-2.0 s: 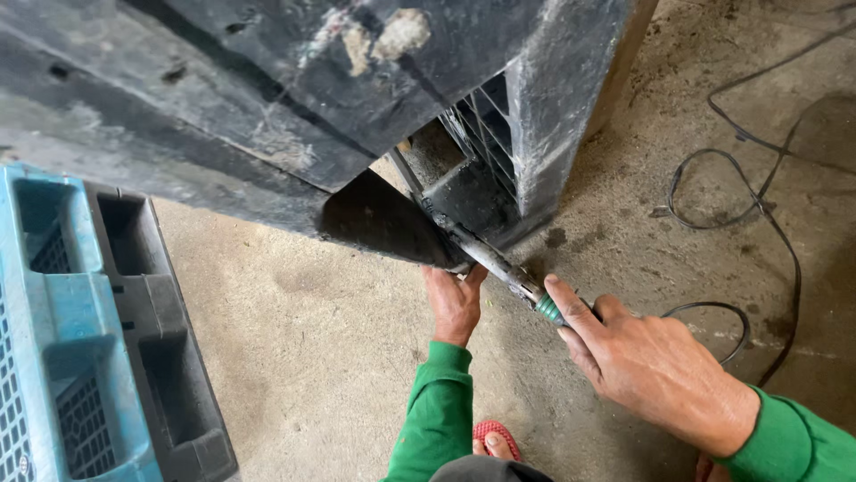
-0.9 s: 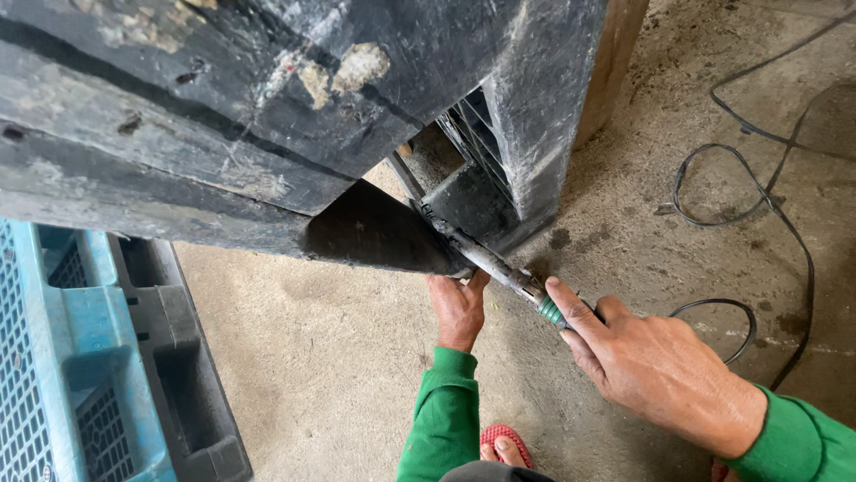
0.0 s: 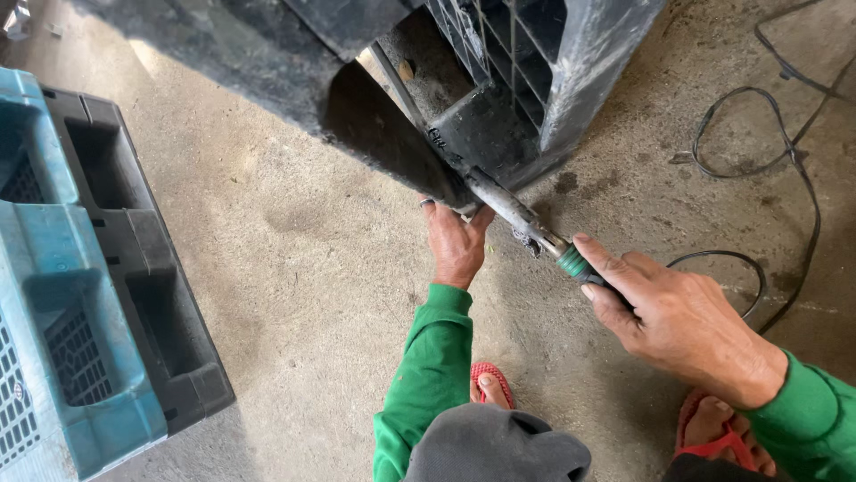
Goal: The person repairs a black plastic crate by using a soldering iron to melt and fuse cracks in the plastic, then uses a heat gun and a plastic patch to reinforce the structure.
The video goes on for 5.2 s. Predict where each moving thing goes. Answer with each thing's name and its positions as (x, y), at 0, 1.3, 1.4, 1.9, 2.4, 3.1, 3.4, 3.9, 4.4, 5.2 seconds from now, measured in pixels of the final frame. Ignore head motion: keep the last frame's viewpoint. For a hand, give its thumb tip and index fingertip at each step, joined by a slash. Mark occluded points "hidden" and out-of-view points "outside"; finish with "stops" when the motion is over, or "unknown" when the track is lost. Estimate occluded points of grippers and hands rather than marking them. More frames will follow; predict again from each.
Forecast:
left hand: (494, 204)/(465, 182) (498, 210)/(421, 171) (500, 212)/(423, 173) (495, 210)/(453, 176) (496, 206)/(454, 174) (499, 202)/(457, 173) (497, 204)/(457, 176) (497, 205)/(463, 179) (494, 207)/(458, 178) (495, 205)/(451, 172)

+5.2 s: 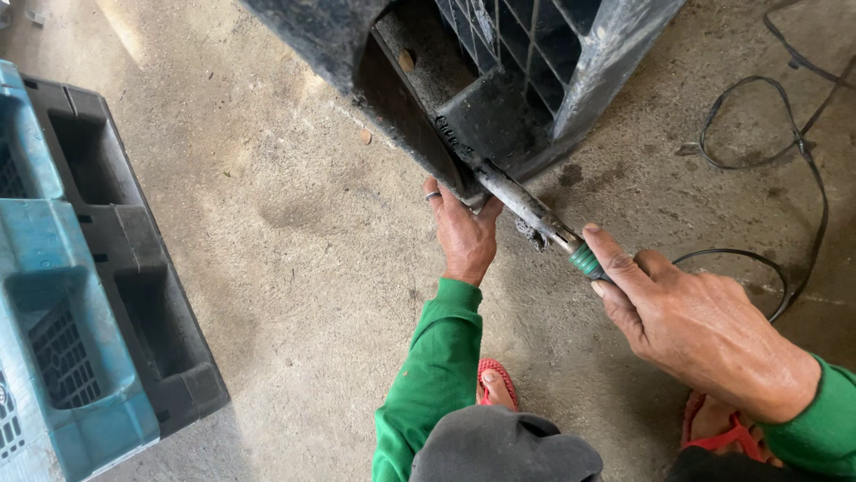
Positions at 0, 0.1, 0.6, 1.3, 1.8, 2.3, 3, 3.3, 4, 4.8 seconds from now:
soldering iron with green and black handle: (555, 230) (557, 230) (579, 229) (547, 240) (553, 231) (574, 235) (569, 236) (568, 238) (592, 239) (577, 243)
left hand: (503, 200)/(457, 165) (504, 200)/(453, 165) (508, 194)/(454, 164) (483, 198)/(449, 172) (502, 194)/(476, 185) (511, 193)/(473, 165) (510, 195)/(461, 161) (508, 196)/(463, 163) (510, 193)/(458, 163) (508, 198)/(434, 155)
right hand: (603, 302)/(590, 228) (602, 302)/(590, 228) (625, 294)/(612, 227) (599, 304)/(584, 224) (597, 307)/(594, 232) (611, 308)/(603, 228) (616, 309)/(602, 231) (607, 309)/(596, 231) (633, 309)/(625, 239) (629, 321)/(612, 242)

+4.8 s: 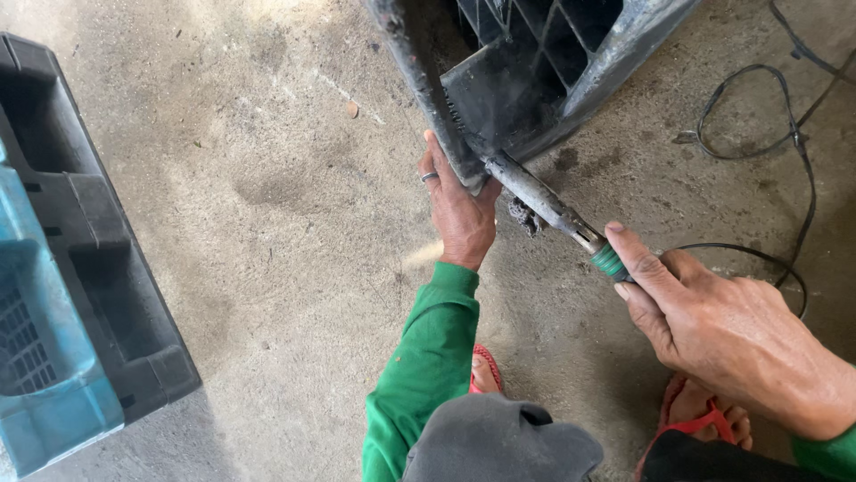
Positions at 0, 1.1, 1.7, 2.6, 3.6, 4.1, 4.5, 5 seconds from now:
soldering iron with green and black handle: (576, 228) (581, 199) (580, 204) (592, 238) (581, 241) stops
right hand: (627, 306)/(611, 227) (648, 261)/(626, 188) (639, 272)/(615, 191) (641, 313)/(627, 236) (630, 320)/(617, 240) (628, 319)/(615, 240) stops

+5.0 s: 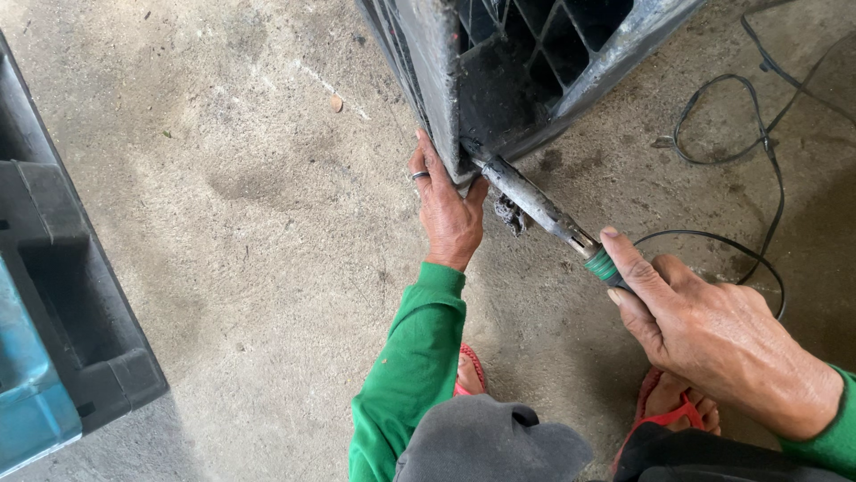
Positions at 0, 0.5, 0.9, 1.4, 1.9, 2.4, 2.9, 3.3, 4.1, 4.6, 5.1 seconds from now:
soldering iron with green and black handle: (572, 234) (571, 236) (573, 233) (584, 245) (579, 241) (578, 239) (579, 240) (579, 239) (579, 237) (597, 196) (614, 228)
right hand: (615, 311)/(608, 237) (611, 311)/(603, 232) (611, 303)/(605, 226) (623, 315)/(618, 244) (617, 312)/(608, 235) (623, 310)/(608, 232) (618, 313)/(608, 231) (619, 312)/(607, 234) (617, 310)/(605, 230) (665, 260)/(638, 199) (672, 299)/(663, 237)

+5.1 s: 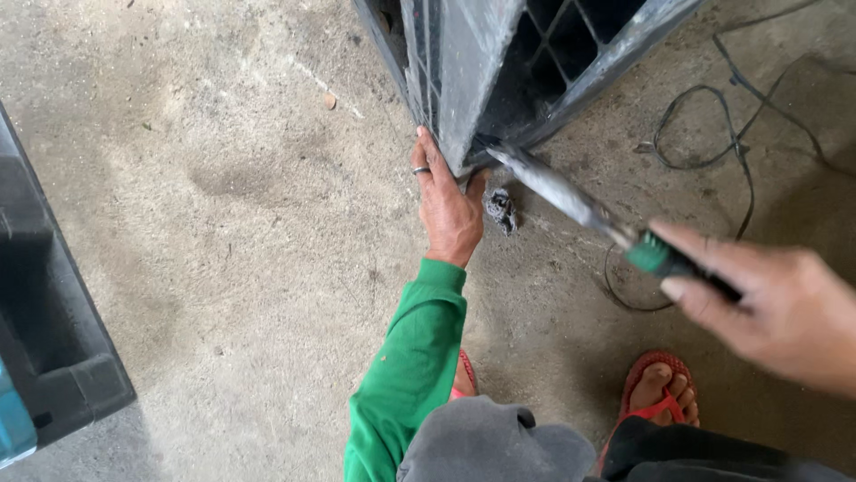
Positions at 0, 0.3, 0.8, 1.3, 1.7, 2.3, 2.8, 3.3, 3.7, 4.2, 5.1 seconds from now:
soldering iron with green and black handle: (611, 228) (583, 246) (577, 245) (577, 244) (574, 245) (573, 241) (571, 242) (571, 240) (570, 239) (570, 239) (595, 215)
right hand: (667, 293)/(657, 236) (625, 312)/(629, 260) (617, 308)/(617, 256) (609, 308)/(611, 237) (605, 312)/(607, 236) (605, 309)/(604, 233) (602, 310)/(602, 233) (603, 309)/(601, 232) (602, 304)/(600, 231) (601, 303)/(600, 229) (642, 280)/(626, 208)

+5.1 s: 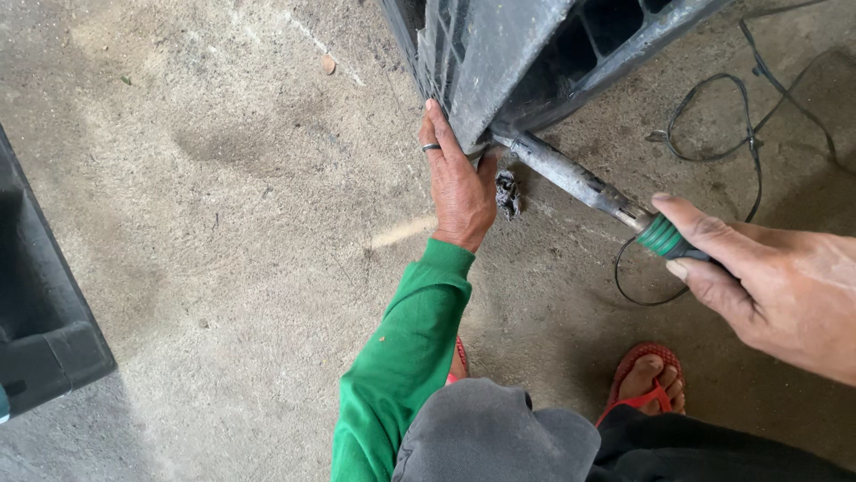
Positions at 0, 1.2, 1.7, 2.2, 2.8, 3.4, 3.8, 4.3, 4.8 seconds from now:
soldering iron with green and black handle: (619, 208) (573, 247) (541, 256) (536, 260) (529, 257) (531, 255) (530, 254) (538, 264) (533, 261)
left hand: (496, 151)/(429, 102) (494, 163)/(437, 105) (528, 280)/(534, 265) (548, 310)/(555, 286) (546, 298)/(553, 266) (545, 297)/(556, 272) (547, 296)/(558, 269) (563, 306)/(564, 279) (552, 300)/(558, 274)
right hand: (666, 279)/(653, 202) (599, 303)/(610, 255) (560, 316)/(569, 272) (565, 311)/(553, 279) (558, 302)/(545, 287) (564, 297)/(542, 279) (562, 296)/(541, 276) (564, 305)/(550, 292) (562, 300)/(543, 282)

